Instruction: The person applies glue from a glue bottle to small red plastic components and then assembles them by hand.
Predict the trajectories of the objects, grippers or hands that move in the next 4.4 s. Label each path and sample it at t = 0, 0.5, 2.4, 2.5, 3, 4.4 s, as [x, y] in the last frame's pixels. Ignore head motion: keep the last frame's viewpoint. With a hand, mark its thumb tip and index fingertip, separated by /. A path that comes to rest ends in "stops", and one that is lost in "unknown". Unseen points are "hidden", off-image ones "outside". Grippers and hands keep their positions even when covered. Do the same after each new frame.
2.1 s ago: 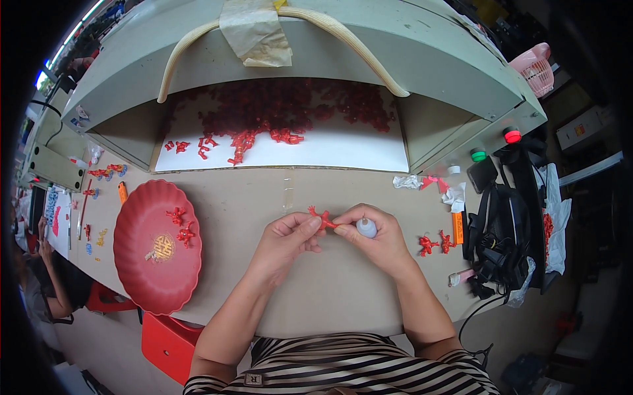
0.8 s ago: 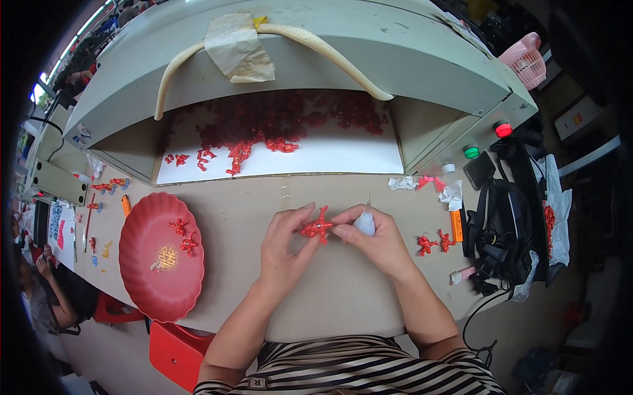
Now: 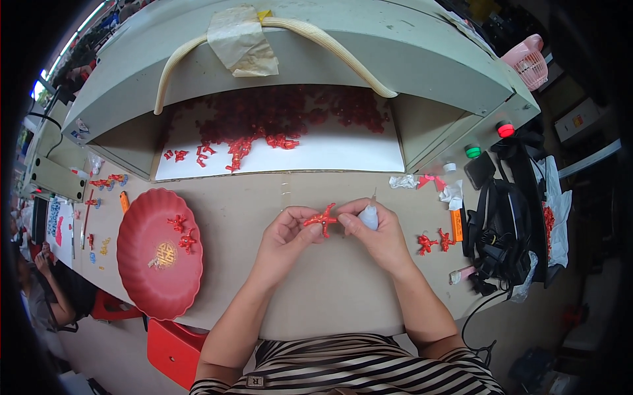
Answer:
small translucent glue bottle: [369, 217] [369, 225] [364, 230] [364, 230] [371, 228] [375, 221]
red plastic figurine with limbs: [322, 219] [323, 223] [322, 226] [323, 226] [330, 225] [336, 218]
left hand: [320, 230]/[318, 217] [319, 231]/[319, 219] [317, 229]/[319, 221] [317, 229]/[319, 221] [326, 227]/[329, 219] [330, 221]/[334, 217]
right hand: [345, 221]/[342, 212] [345, 225]/[345, 216] [343, 228]/[342, 221] [343, 228]/[343, 221] [351, 223]/[351, 217] [356, 219]/[357, 215]

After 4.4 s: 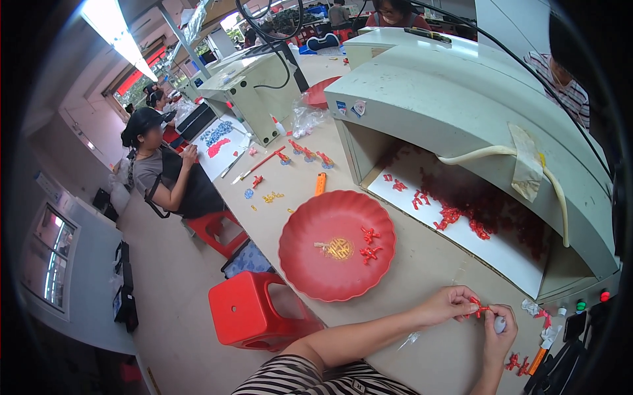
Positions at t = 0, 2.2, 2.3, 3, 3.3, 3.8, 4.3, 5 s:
red plastic figurine with limbs: [479, 307] [463, 309] [463, 309] [464, 303] [463, 304] [461, 301] stops

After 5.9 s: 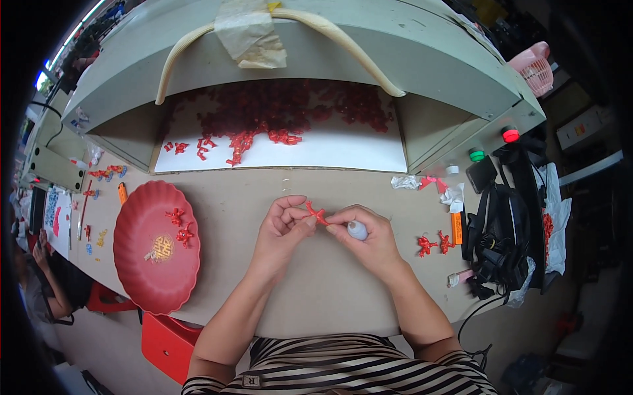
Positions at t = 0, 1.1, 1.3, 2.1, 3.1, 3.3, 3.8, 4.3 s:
small translucent glue bottle: [357, 230] [353, 208] [354, 209] [369, 210] [361, 225] stops
red plastic figurine with limbs: [316, 214] [411, 223] stops
left hand: [310, 221]/[303, 203] outside [304, 240]/[312, 235] [299, 211]/[303, 197] unknown
right hand: [333, 230]/[333, 221] [337, 208]/[352, 187] [340, 211]/[353, 196] [367, 214]/[368, 205] [347, 233]/[363, 219] [348, 234]/[363, 220] [345, 235]/[362, 219] [342, 236]/[360, 218]

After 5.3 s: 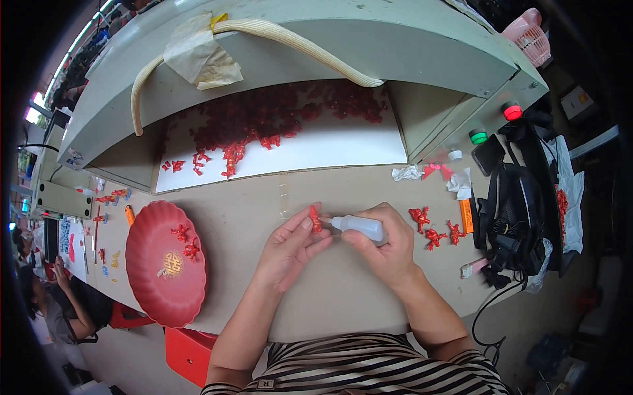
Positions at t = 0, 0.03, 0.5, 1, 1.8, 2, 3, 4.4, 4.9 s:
small translucent glue bottle: [360, 227] [360, 227] [362, 227] [363, 227] [360, 227] [362, 226] [258, 149] [224, 147] [365, 199]
red plastic figurine body: [315, 219] [315, 219] [314, 217] [314, 218] [316, 217] [316, 217] [331, 245] [340, 253] [311, 214]

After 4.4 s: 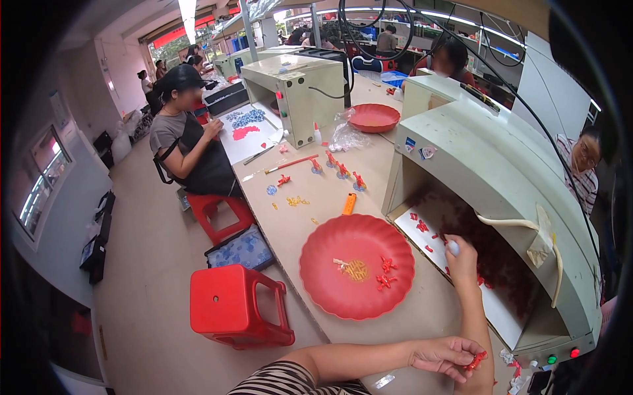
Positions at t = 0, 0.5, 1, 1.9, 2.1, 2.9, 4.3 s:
small translucent glue bottle: [453, 248] [490, 347] [482, 359] [474, 366] stops
red plastic figurine body: [476, 361] [467, 332] [463, 342] stops
small red plastic limb: hidden [481, 333] [471, 347] [471, 345] [470, 346] stops
left hand: [471, 359]/[483, 356] [463, 332]/[470, 328] [460, 342]/[466, 338] [459, 342]/[465, 337] [458, 343]/[463, 337] [457, 343]/[464, 336] [455, 345]/[460, 340]
right hand: [451, 249]/[451, 238] [487, 338]/[486, 334] [473, 352]/[474, 345] [467, 355]/[476, 349] [466, 355]/[476, 349] [464, 356]/[472, 347] [466, 355]/[466, 350]

